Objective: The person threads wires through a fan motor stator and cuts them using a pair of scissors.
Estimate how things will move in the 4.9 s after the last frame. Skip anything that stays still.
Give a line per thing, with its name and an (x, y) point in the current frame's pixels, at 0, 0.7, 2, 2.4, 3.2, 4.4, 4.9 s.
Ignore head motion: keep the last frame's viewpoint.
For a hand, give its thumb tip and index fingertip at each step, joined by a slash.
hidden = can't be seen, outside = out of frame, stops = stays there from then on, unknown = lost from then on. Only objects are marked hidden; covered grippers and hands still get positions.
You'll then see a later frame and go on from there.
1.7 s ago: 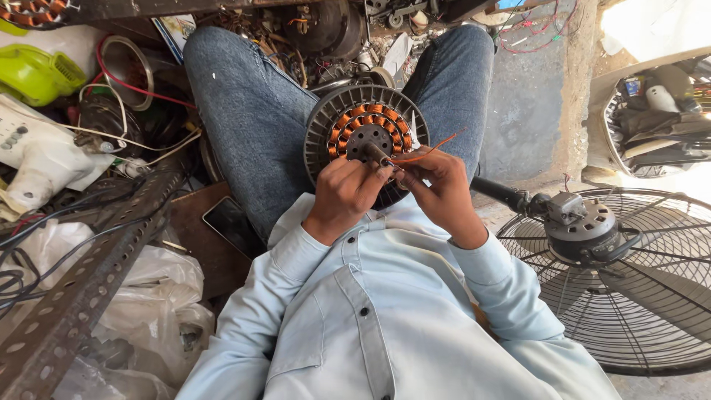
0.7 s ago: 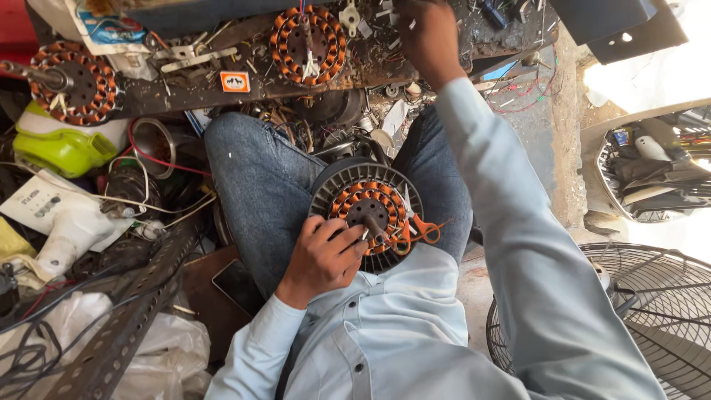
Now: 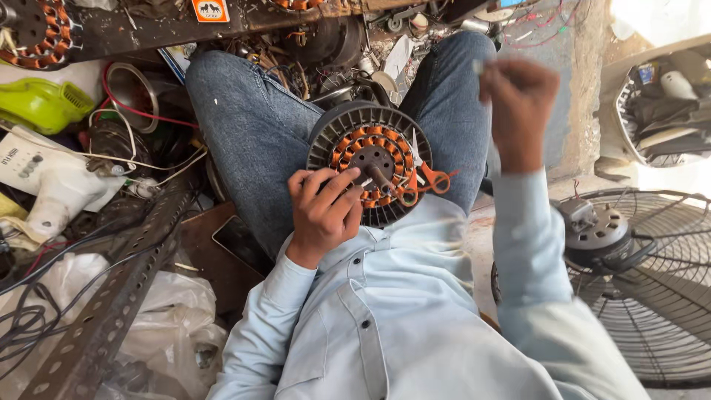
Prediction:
small white insulating sleeve: (478, 67) (437, 191) (401, 194) (392, 192) hidden (385, 182) (391, 188)
left hand: (355, 194)/(358, 188) (374, 190)/(378, 187) (384, 189)/(387, 184) (385, 191)/(388, 185) (376, 188)/(371, 184) (369, 185)/(373, 171) (388, 199)/(385, 191)
right hand: (487, 75)/(487, 70) (433, 192)/(435, 191) (406, 198)/(407, 196) (402, 200)/(406, 197) (398, 197)/(402, 189) (385, 197)/(391, 176) (398, 195)/(403, 189)

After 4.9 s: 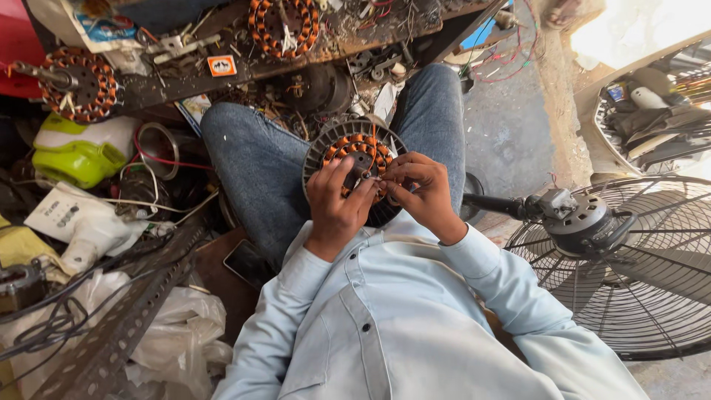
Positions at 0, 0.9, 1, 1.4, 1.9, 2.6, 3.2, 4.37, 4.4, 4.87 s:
orange-handled scissors: (395, 158) (395, 158) (395, 158) (395, 158) (398, 169) (408, 151) (411, 147) (426, 133) (427, 128) (442, 85)
right hand: (384, 185)/(387, 179) (379, 187)/(380, 178) (380, 186)/(380, 178) (387, 191)/(390, 185) (394, 205)/(403, 162) (405, 193)/(403, 171) (399, 181)/(398, 169) (424, 161)/(423, 124) (427, 156)/(426, 120) (449, 70)/(447, 67)

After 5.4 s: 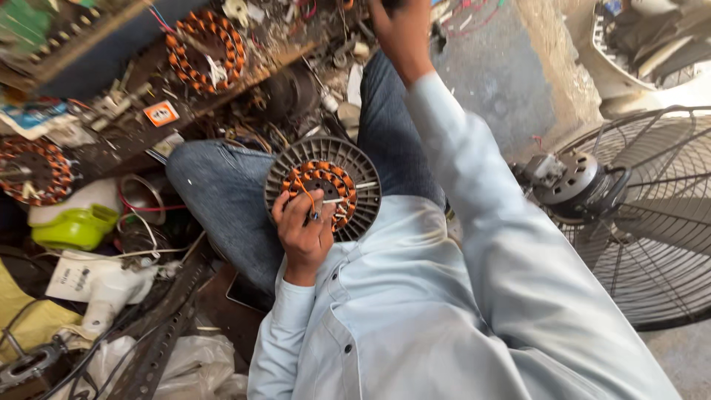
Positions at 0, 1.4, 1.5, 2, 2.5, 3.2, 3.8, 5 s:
small white insulating sleeve: (367, 184) (362, 194) (362, 193) (364, 203) (358, 206) (350, 213) (356, 199) (331, 207)
left hand: (331, 208)/(334, 203) (330, 207)/(334, 203) (330, 207)/(334, 202) (331, 207)/(334, 201) (333, 207)/(335, 201) (334, 207)/(337, 203) (323, 205)/(314, 194) (318, 205)/(317, 195)
right hand: (375, 5)/(384, 6) (366, 196)/(363, 188) (365, 191)/(362, 185) (363, 206)/(361, 197) (359, 206)/(355, 204) (350, 210)/(348, 205) (356, 197)/(355, 195) (336, 211)/(334, 198)

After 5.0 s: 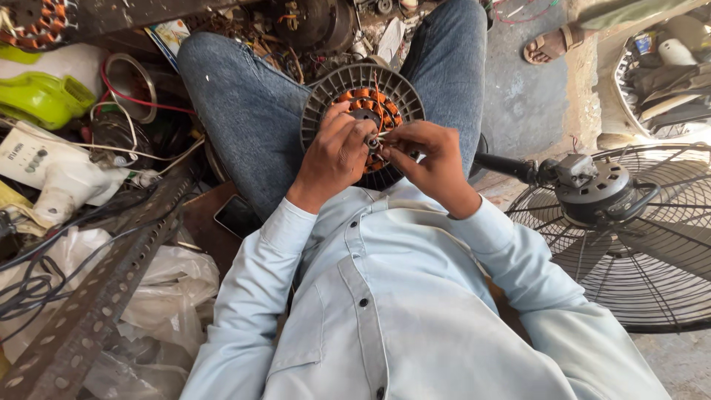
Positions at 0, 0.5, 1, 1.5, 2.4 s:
left hand: (363, 141)/(372, 127) (364, 143)/(374, 128) (369, 143)/(373, 130) (390, 152)/(394, 140) (376, 147)/(389, 138)
right hand: (382, 151)/(386, 135) (386, 145)/(386, 137) (397, 148)/(399, 137) (396, 159)/(399, 151) (398, 165)/(399, 149)

